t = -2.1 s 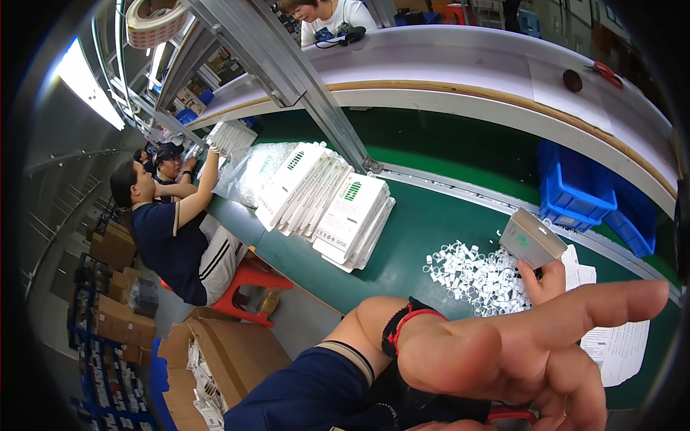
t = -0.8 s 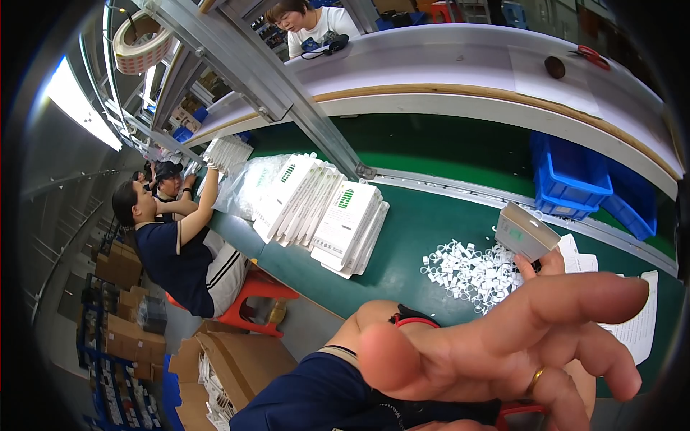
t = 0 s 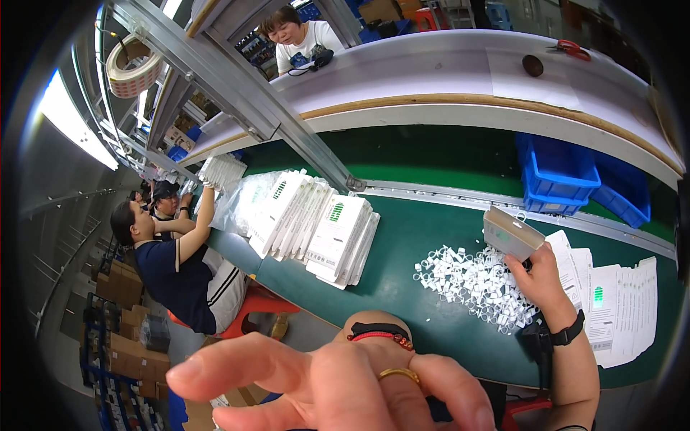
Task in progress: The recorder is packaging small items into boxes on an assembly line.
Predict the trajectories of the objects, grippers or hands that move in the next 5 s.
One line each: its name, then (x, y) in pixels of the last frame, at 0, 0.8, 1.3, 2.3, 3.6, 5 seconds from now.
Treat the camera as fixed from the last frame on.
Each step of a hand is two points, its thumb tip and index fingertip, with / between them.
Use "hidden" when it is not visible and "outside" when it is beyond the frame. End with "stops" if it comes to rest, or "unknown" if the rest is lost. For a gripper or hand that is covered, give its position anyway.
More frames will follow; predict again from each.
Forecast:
small white box with green logo: (512, 235) (508, 237) (507, 237) (517, 240) (517, 258) (519, 222)
left hand: outside/(190, 389) outside/(174, 418) unknown
right hand: (509, 261)/(510, 245) (507, 261)/(510, 248) (508, 261)/(512, 251) (511, 263)/(512, 249) (513, 270)/(516, 263) (512, 252)/(515, 248)

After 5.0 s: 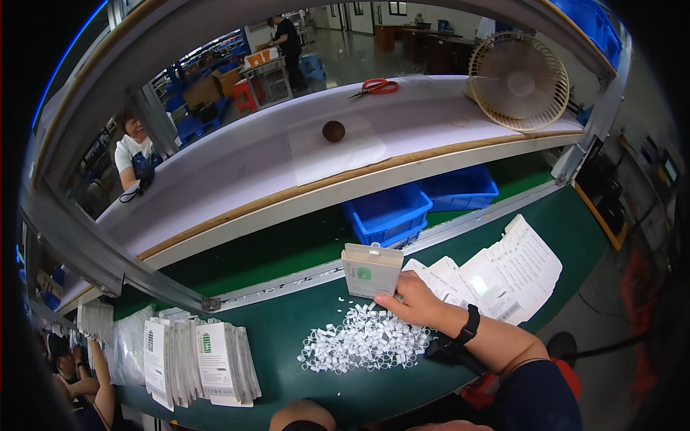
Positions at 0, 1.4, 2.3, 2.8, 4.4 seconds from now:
small white box with green logo: (371, 272) (362, 283) (375, 277) (383, 274) (385, 273)

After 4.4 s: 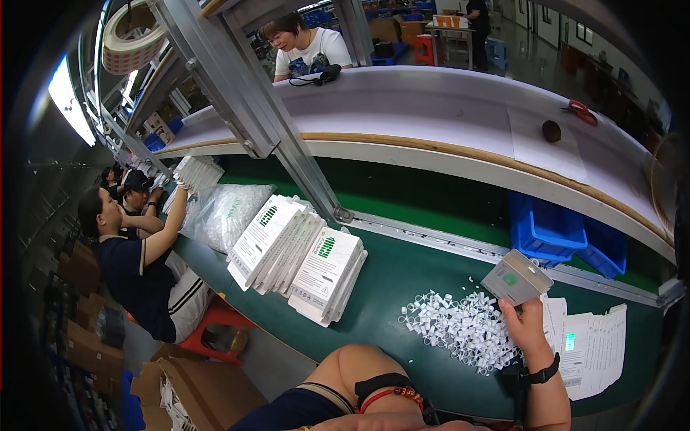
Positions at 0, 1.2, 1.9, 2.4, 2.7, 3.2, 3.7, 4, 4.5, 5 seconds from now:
left hand: outside outside outside (421, 429)/(490, 364) outside/(494, 412) (437, 430)/outside outside outside outside outside

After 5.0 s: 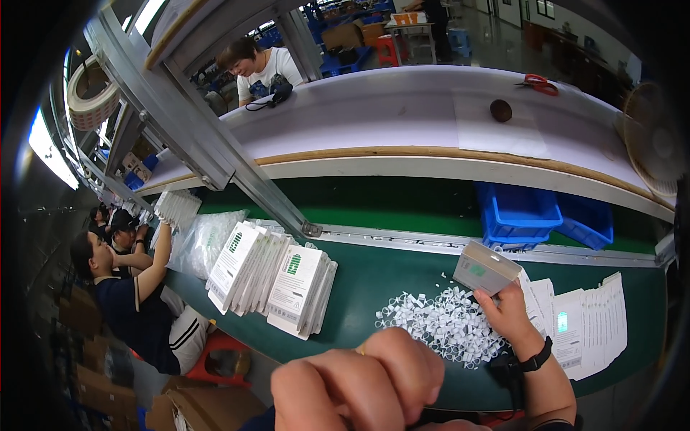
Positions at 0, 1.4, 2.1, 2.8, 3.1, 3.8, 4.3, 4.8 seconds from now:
small white box with green logo: (486, 269) hidden (495, 248) (490, 263) (493, 259) (520, 264) (495, 266) (478, 252)
left hand: outside (270, 355)/(357, 218) (281, 382)/(420, 256) (394, 328)/(538, 280) (537, 362)/(550, 225) unknown

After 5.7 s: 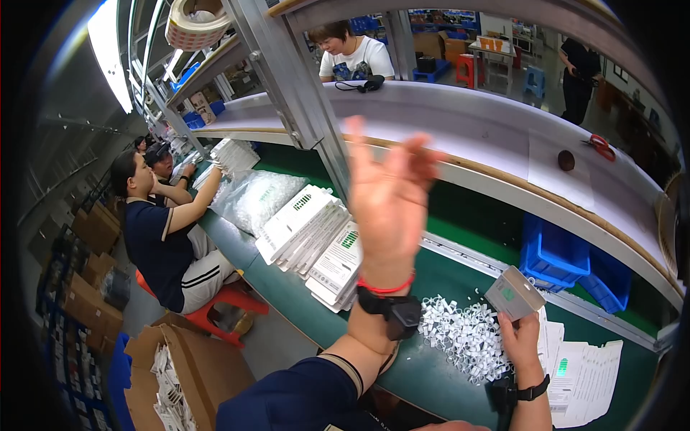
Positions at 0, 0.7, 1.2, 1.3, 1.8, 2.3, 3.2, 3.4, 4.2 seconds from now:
small white box with green logo: (514, 295) (515, 299) (514, 297) (510, 296) (512, 296) (517, 289) (520, 289) (514, 290) (527, 284)
left hand: (387, 158)/(355, 125) (427, 161)/(459, 149) (220, 289)/(262, 336) (227, 285)/(277, 333) (285, 348)/(353, 390) (294, 353)/(360, 390) (275, 410)/outside (265, 421)/outside (290, 398)/outside

